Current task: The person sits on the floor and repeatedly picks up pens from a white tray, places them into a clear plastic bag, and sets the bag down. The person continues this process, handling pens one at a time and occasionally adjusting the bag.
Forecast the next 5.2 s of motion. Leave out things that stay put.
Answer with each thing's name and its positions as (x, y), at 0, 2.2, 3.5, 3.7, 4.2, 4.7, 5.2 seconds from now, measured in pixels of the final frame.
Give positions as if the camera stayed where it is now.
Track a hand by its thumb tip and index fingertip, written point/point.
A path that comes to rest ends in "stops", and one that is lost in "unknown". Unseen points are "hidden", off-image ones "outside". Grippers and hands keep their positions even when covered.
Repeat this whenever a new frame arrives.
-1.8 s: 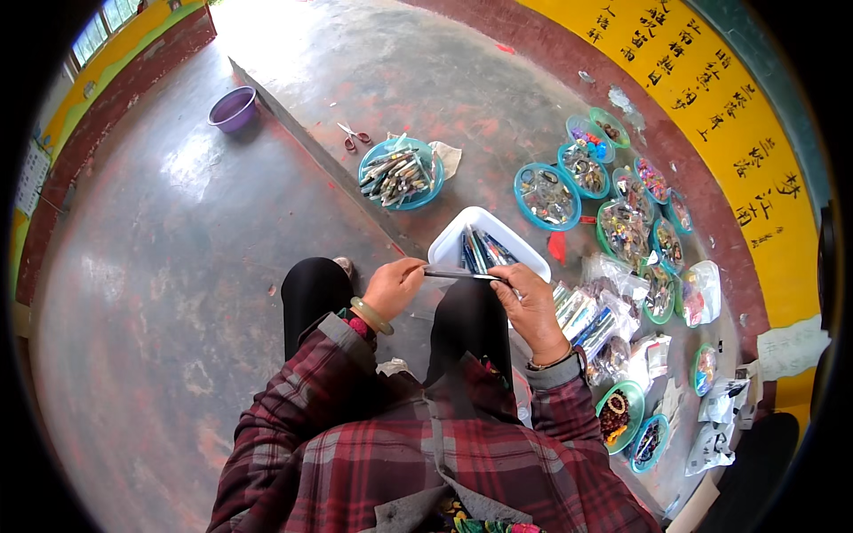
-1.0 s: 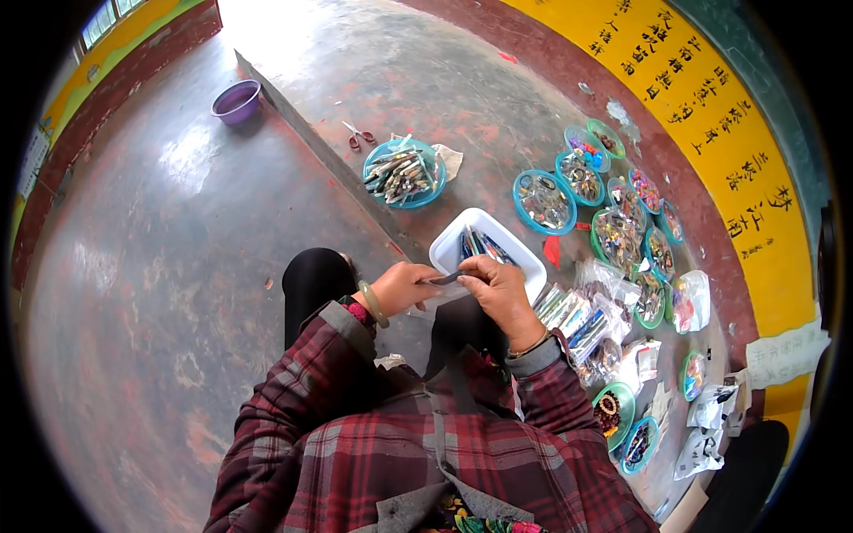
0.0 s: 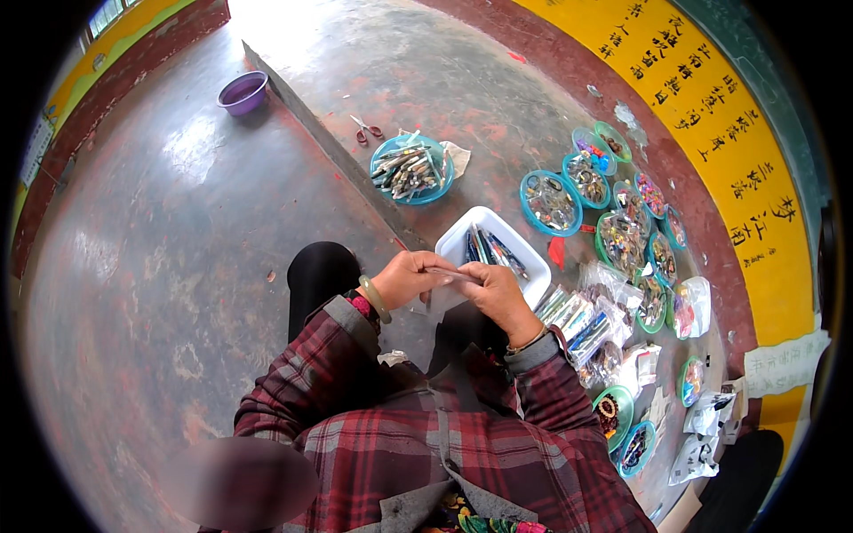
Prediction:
clear plastic zip bag: (446, 284) (478, 286) (489, 333) (482, 332) (478, 339) (477, 323) (497, 329)
left hand: (446, 279)/(454, 271) (430, 276)/(427, 262) (440, 332)/(448, 335) (438, 327)/(442, 330) (436, 315)/(439, 320) (432, 312)/(440, 303) (447, 326)/(454, 301)
right hand: (455, 286)/(456, 281) (510, 292)/(509, 278) (525, 330)/(522, 317) (523, 333)/(520, 320) (512, 334)/(506, 321) (506, 318)/(505, 310) (517, 302)/(506, 300)

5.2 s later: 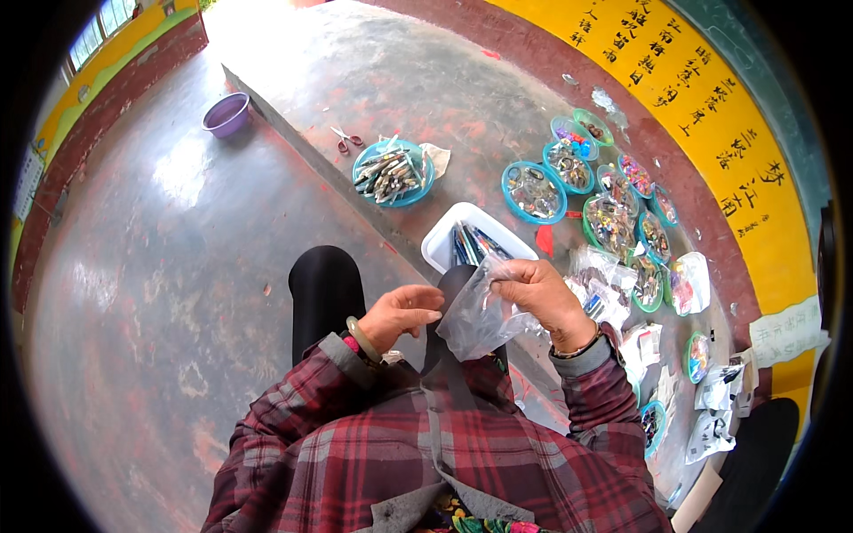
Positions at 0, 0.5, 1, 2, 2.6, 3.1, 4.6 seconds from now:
clear plastic zip bag: (480, 314) (465, 290) (448, 270) (420, 263) (415, 249) (417, 244) (421, 328)
left hand: (433, 318)/(440, 293) (443, 290)/(450, 281) (429, 270)/(437, 262) (392, 268)/(402, 255) (391, 256)/(396, 246) (393, 253)/(397, 243) (383, 295)/(421, 268)
right hand: (497, 286)/(487, 285) (484, 279)/(484, 249) (477, 270)/(471, 255) (512, 249)/(514, 240) (467, 275)/(475, 277) (481, 268)/(478, 272) (554, 278)/(546, 274)

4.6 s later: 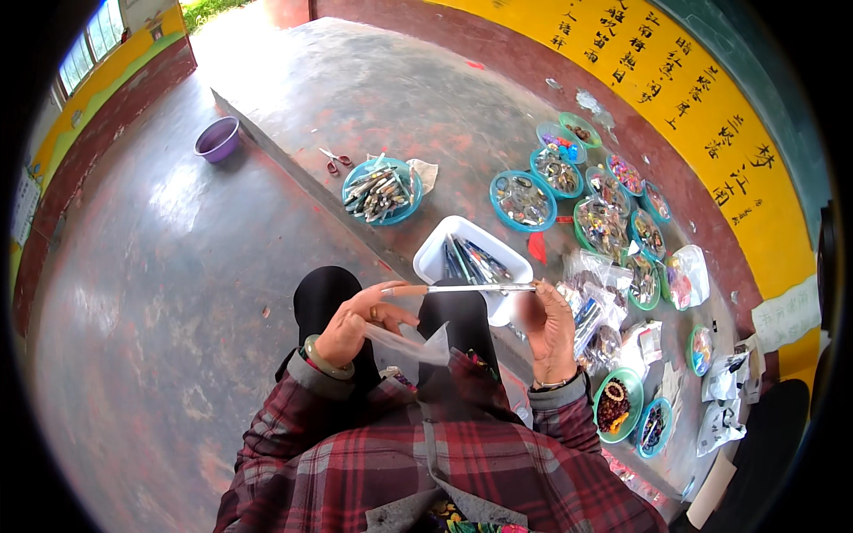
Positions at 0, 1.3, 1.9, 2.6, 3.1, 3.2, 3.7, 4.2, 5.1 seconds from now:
clear plastic zip bag: (411, 344) (430, 361) (430, 366) (429, 368) (427, 367) (425, 366) (421, 360) (424, 368) (421, 354)
clear pen with orange grip: (460, 288) (459, 319) (456, 326) (450, 325) (448, 330) (447, 328) (439, 327) (443, 332) (436, 343)
left hand: (370, 314)/(408, 285) (407, 327)/(424, 316) (405, 325)/(423, 320) (400, 322)/(418, 320) (400, 321)/(418, 323) (399, 321)/(416, 322) (399, 325)/(416, 323) (401, 326)/(417, 327) (405, 339)/(418, 336)
right hand: (543, 286)/(534, 283) (509, 322)/(505, 306) (493, 333)/(492, 317) (486, 348)/(485, 329) (480, 349)/(479, 339) (479, 349)/(476, 341) (478, 344)/(473, 342) (476, 340)/(476, 335) (462, 349)/(455, 344)

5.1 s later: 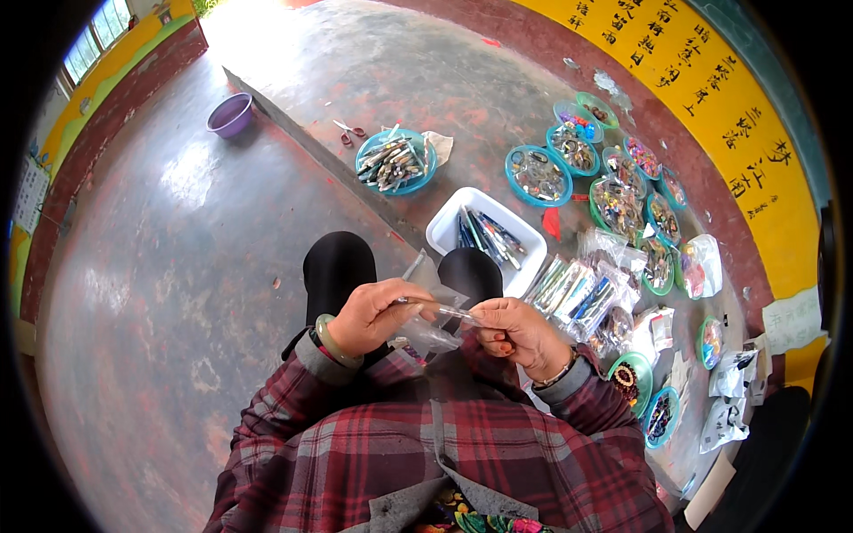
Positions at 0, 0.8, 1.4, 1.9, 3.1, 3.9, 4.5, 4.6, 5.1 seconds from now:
clear plastic zip bag: (429, 320) (432, 325) (435, 324) (441, 283) (454, 304) (458, 308) (459, 306) (458, 302) (455, 320)
clear pen with orange grip: (445, 309) (441, 310) (453, 287) (520, 264) (524, 297) (520, 298) (533, 301) (563, 307) hidden
left hand: (413, 302)/(427, 301) (414, 306)/(426, 312) (407, 283)/(423, 282) (413, 299)/(428, 279) (420, 309)/(439, 285) (424, 313)/(444, 289) (425, 312)/(443, 287) (422, 311)/(441, 286) (428, 323)/(450, 300)
right hand: (472, 316)/(465, 312) (470, 311)/(459, 319) (495, 287)/(487, 282) (571, 272)/(564, 262) (579, 282)/(572, 272) (562, 288)/(558, 276) (584, 280)/(577, 272) (597, 271)/(593, 262) (483, 319)/(481, 310)

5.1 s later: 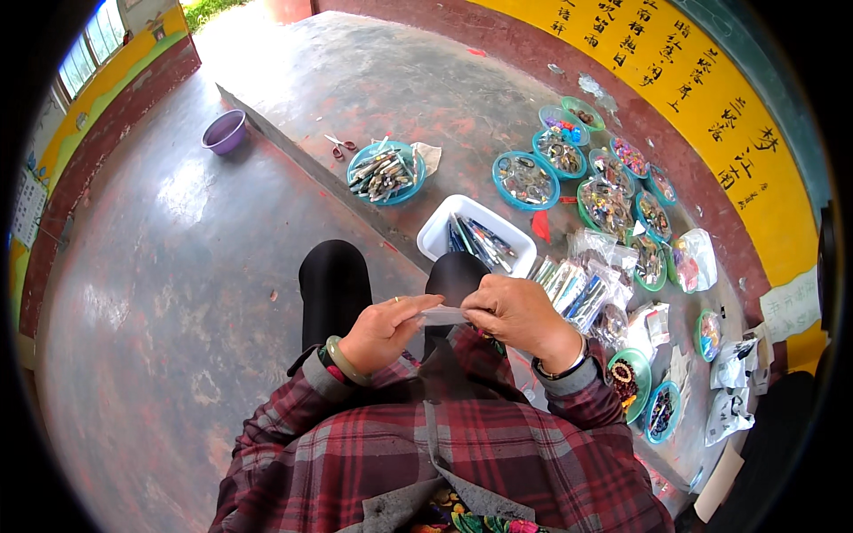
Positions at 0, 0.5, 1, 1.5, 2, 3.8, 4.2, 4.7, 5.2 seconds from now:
clear plastic zip bag: (444, 317) (443, 324) (441, 325) (434, 313) (434, 305) (443, 299) (450, 310) (443, 310) (450, 316)
clear pen with orange grip: hidden hidden hidden hidden hidden (501, 282) (483, 295) (466, 291) (457, 297)
right hand: (471, 315)/(469, 307) (463, 319)/(467, 315) (461, 319)/(463, 311) (455, 310)/(456, 300) (453, 315)/(456, 305) (546, 278)/(539, 268) (519, 282)/(508, 276) (503, 268)/(485, 263) (490, 273)/(472, 270)

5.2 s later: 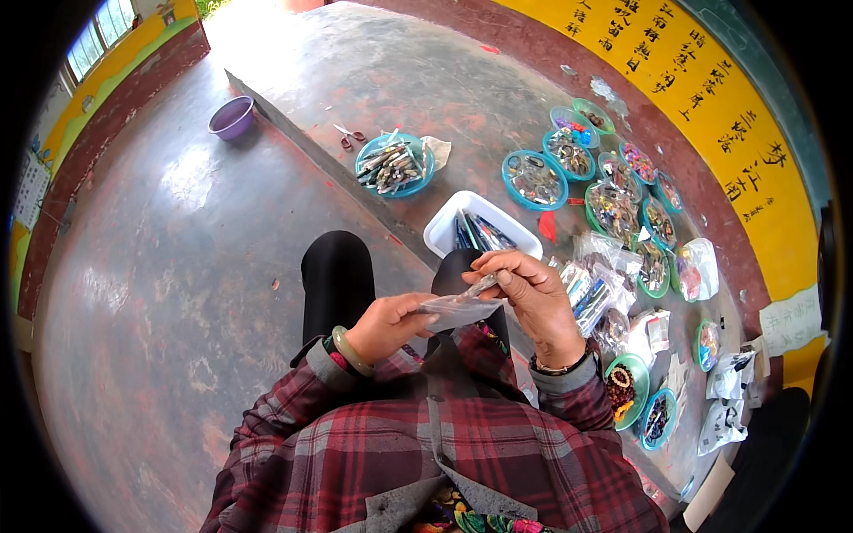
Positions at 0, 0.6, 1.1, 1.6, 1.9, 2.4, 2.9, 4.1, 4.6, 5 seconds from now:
clear plastic zip bag: (457, 313) (450, 313) (441, 315) (440, 285) (444, 282) (438, 284) (412, 275) (394, 266) (415, 273) (435, 282)
clear pen with orange grip: (468, 294) (431, 328) (423, 335) (413, 309) (427, 299) (428, 307) (392, 280) hidden hidden hidden
teal and white pen: hidden hidden hidden hidden hidden hidden hidden hidden (508, 237) (490, 250)
left hand: (431, 317)/(445, 301) (432, 312)/(446, 299) (433, 315)/(448, 300) (412, 284)/(428, 265) (411, 272)/(426, 248) (419, 283)/(431, 270) (395, 260)/(405, 249) (379, 268)/(384, 257) (401, 274)/(408, 262) (421, 284)/(425, 270)
right hand: (502, 272)/(484, 268) (450, 301)/(452, 290) (451, 309)/(443, 295) (469, 286)/(467, 272) (473, 265)/(475, 270) (468, 273)/(467, 274) (507, 259)/(503, 258) (484, 253)/(489, 254) (555, 231)/(550, 226) (534, 242)/(532, 232)

